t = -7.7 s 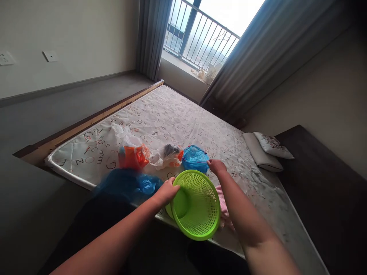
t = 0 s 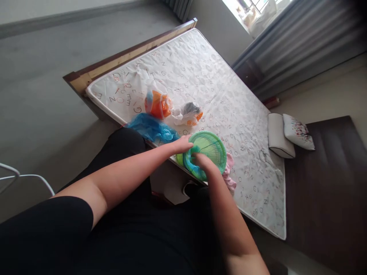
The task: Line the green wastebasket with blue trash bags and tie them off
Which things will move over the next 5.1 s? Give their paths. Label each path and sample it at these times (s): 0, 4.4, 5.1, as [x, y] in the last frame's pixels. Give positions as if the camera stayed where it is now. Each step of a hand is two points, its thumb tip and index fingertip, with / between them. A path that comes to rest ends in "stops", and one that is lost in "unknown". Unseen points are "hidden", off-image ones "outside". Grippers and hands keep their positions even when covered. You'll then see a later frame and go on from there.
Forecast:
green plastic wastebasket: [205, 155] [220, 157] [213, 155]
blue trash bag with red drawstring: [202, 157] [209, 150] [204, 152]
clear bag of orange trash: [157, 103] hidden [196, 152]
right hand: [194, 149]/[192, 149] [217, 160]/[220, 154] [219, 163]/[221, 156]

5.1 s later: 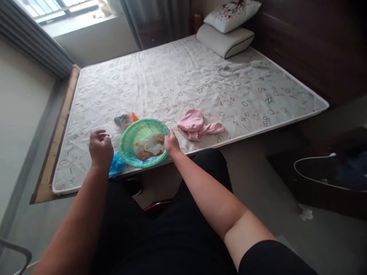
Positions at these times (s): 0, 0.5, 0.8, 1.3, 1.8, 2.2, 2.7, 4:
green plastic wastebasket: [145, 143] [136, 150] [130, 150] [121, 155] [125, 152] [135, 150] [135, 150] [131, 153]
blue trash bag with red drawstring: [145, 145] [143, 149] [140, 148] [136, 150] [138, 149] [142, 150] stops
left hand: [112, 137]/[110, 132] [130, 159]/[129, 158] [122, 156]/[120, 157] [113, 153]/[117, 153] [121, 155]/[119, 153] [123, 155]/[121, 152] [124, 153]/[122, 152] [119, 154]/[122, 154]
right hand: [166, 137]/[166, 130] [168, 134]/[166, 137] [159, 146]/[164, 145] [161, 143]/[164, 141] [158, 144]/[163, 139] [167, 145]/[169, 144] [169, 141]/[173, 141] unknown

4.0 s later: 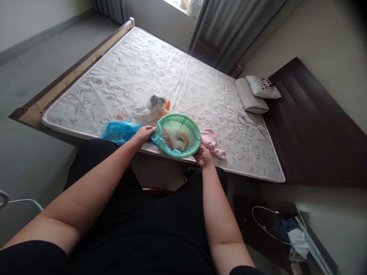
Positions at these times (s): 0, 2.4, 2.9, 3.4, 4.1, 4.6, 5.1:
green plastic wastebasket: [177, 136] [203, 145] stops
blue trash bag with red drawstring: [176, 138] [180, 142] [181, 141] [188, 138] [201, 129] [210, 128] [205, 140]
left hand: [158, 129]/[156, 130] [173, 134]/[171, 134] [168, 124]/[164, 127] unknown

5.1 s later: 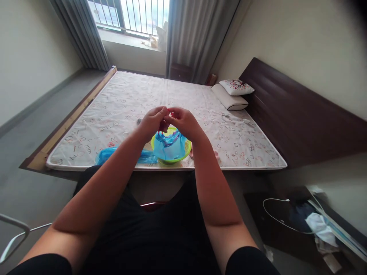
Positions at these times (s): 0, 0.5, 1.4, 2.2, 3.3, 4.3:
left hand: [170, 106]/[168, 117] [172, 127]/[169, 126] [179, 146]/[178, 139] [171, 134]/[170, 133] [178, 144]/[173, 148] [164, 130]/[164, 134]
right hand: [162, 115]/[165, 116] [173, 120]/[175, 125] [179, 111]/[181, 120] [183, 115]/[183, 118] [179, 117]/[174, 119] [170, 139]/[169, 139]

